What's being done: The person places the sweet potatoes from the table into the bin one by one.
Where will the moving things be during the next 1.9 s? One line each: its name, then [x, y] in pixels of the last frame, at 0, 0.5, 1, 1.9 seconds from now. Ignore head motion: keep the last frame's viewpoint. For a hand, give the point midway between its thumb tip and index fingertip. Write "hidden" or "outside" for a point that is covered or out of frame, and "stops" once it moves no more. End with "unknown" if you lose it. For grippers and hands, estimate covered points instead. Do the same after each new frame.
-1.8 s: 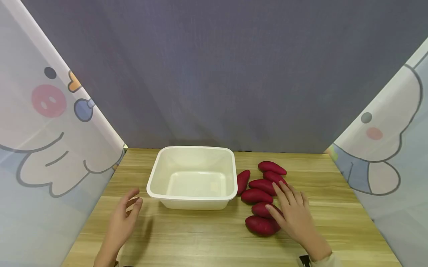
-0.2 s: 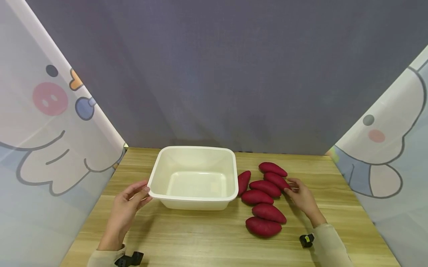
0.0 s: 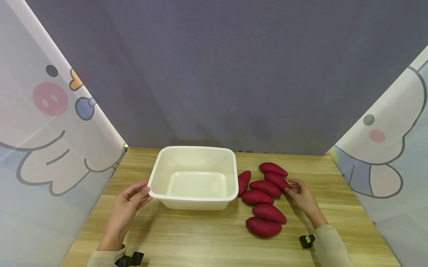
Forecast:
red sweet potato: [277, 181] [276, 174] [261, 158] [188, 145]
right hand: [290, 187] [291, 181] [274, 162] [198, 144]

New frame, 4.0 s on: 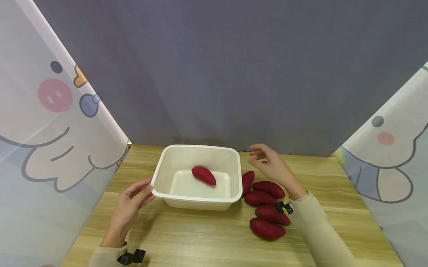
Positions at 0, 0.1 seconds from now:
right hand: [249, 155] [257, 160]

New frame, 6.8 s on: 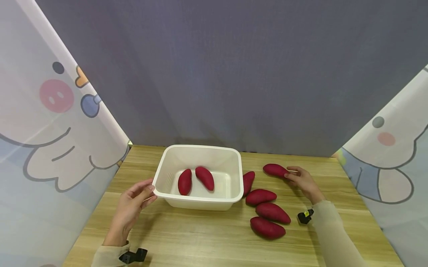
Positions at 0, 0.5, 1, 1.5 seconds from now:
red sweet potato: [277, 171] [276, 171] [274, 165] [260, 148]
right hand: [289, 173] [291, 173] [289, 168] [275, 149]

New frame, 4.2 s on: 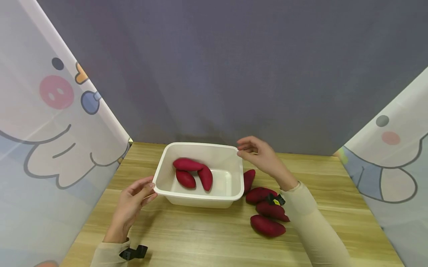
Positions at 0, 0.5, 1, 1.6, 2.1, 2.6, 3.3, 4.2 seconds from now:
red sweet potato: [272, 211] [272, 211] [272, 211] [272, 211] [272, 211] [272, 195] [242, 154] [186, 157]
right hand: [238, 150] [276, 183] [283, 209] [283, 213] [285, 212] [285, 196] [254, 153] [190, 153]

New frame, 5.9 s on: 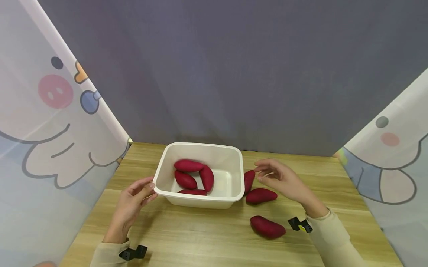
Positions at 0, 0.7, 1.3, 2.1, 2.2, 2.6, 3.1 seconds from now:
red sweet potato: [261, 196] [261, 196] [261, 195] [265, 184] [266, 179] [262, 165] [229, 147]
right hand: [258, 175] [274, 191] [273, 196] [279, 184] [280, 179] [278, 164] [242, 143]

